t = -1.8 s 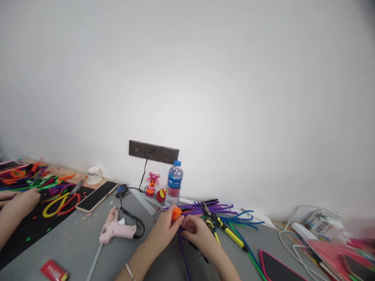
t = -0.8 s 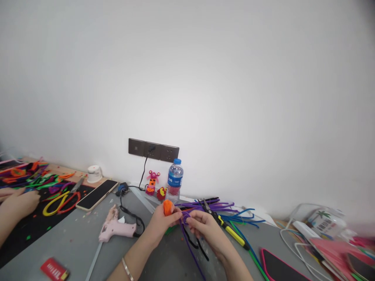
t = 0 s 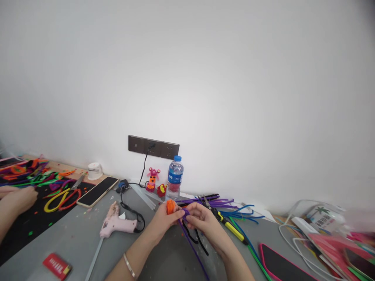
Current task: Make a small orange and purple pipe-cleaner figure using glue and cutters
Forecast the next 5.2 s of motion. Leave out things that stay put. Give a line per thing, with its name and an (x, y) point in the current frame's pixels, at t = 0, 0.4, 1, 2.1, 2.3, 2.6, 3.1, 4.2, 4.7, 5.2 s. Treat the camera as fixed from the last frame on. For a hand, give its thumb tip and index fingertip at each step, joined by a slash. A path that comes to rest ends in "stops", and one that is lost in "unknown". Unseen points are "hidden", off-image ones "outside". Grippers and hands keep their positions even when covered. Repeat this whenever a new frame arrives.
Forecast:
coiled purple pipe cleaner: (186, 226) (186, 220) (187, 220) (186, 220) (186, 221) (184, 217) stops

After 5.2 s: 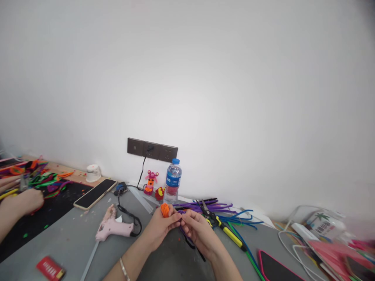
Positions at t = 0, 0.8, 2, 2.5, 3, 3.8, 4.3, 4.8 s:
orange pipe-cleaner ball: (165, 210) (162, 207) (165, 211) (161, 208) (159, 206) (170, 217) stops
coiled purple pipe cleaner: (182, 219) (188, 211) (188, 215) (188, 218) (189, 211) (179, 214) (183, 212) (183, 214)
left hand: (182, 213)/(170, 216) (179, 208)/(167, 213) (185, 218)/(169, 218) (179, 209)/(165, 214) (178, 208)/(165, 213) (190, 228)/(172, 225) stops
right hand: (182, 214)/(185, 220) (180, 211)/(182, 212) (183, 215)/(186, 219) (179, 220)/(182, 223) (183, 214)/(185, 217) (182, 217)/(181, 215) (183, 216)/(187, 222) (182, 221)/(185, 222)

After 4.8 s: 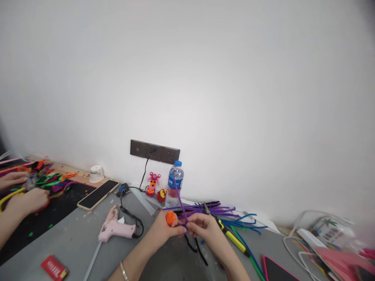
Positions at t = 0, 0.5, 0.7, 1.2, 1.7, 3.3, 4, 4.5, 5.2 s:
orange pipe-cleaner ball: (171, 219) (175, 224) (176, 220) (182, 220) (181, 223) (189, 226) (175, 207) (167, 197) (170, 201)
coiled purple pipe cleaner: (185, 217) (186, 222) (190, 221) (191, 215) (191, 214) (200, 239) hidden hidden hidden
pink hot glue gun: (113, 227) (113, 227) (113, 227) (113, 227) (113, 227) (108, 228) (184, 192) (205, 207) (194, 213)
left hand: (189, 230)/(172, 226) (187, 237)/(178, 233) (188, 230)/(185, 225) (185, 222)/(193, 214) (191, 228)/(193, 217) (191, 232)/(191, 224) (182, 213)/(181, 208) (169, 200)/(169, 194) (170, 204)/(170, 199)
right hand: (184, 223)/(188, 225) (187, 232)/(190, 235) (189, 227)/(195, 234) (190, 215)/(197, 226) (189, 214)/(195, 225) (116, 238)/(114, 231) (194, 196)/(179, 203) (203, 212)/(192, 213) (192, 219)/(189, 231)

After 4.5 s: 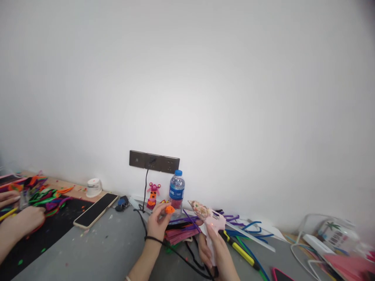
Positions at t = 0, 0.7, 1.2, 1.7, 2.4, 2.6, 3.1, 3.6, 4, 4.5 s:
pink hot glue gun: (210, 219) (200, 226) stops
right hand: (208, 224)/(197, 225) (197, 232)/(195, 246) (198, 231)/(194, 245) (196, 232)/(190, 244) (197, 233)/(193, 246) (197, 233)/(193, 247) (195, 234)/(192, 249) (196, 235)/(193, 250) stops

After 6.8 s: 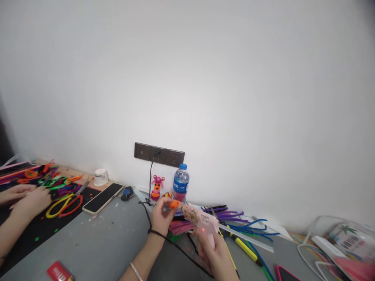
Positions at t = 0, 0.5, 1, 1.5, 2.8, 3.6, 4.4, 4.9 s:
right hand: (196, 228)/(195, 237) (195, 230)/(194, 233) (197, 227)/(195, 234) (196, 227)/(195, 234) (199, 227)/(200, 240) (197, 228)/(195, 235) (199, 227)/(202, 245) (202, 227)/(205, 247)

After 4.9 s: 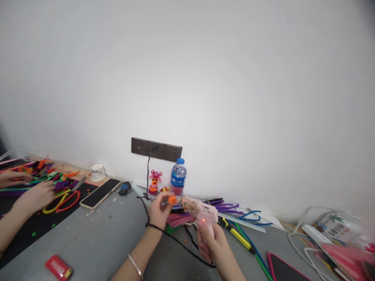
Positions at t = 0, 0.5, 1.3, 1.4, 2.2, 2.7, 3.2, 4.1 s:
orange pipe-cleaner ball: (172, 200) (173, 200) (182, 204) (183, 207) (194, 220) (183, 206) (188, 211) (192, 220)
coiled purple pipe cleaner: hidden hidden hidden hidden (205, 237) (205, 237) (206, 234) (206, 213)
pink hot glue gun: (203, 212) (209, 211) (212, 212) (214, 214) (110, 221) (118, 226) stops
left hand: (173, 201)/(172, 197) (174, 202)/(173, 197) (182, 211)/(182, 201) (185, 215)/(185, 206) (199, 227)/(201, 231) (187, 212)/(185, 204) (192, 217)/(190, 208) (198, 227)/(198, 222)
right hand: (198, 219)/(201, 237) (203, 217)/(205, 238) (204, 218)/(208, 245) (203, 218)/(207, 242) (120, 230)/(122, 215) (146, 264)/(146, 263) (207, 234)/(208, 230) (200, 209)/(201, 218)

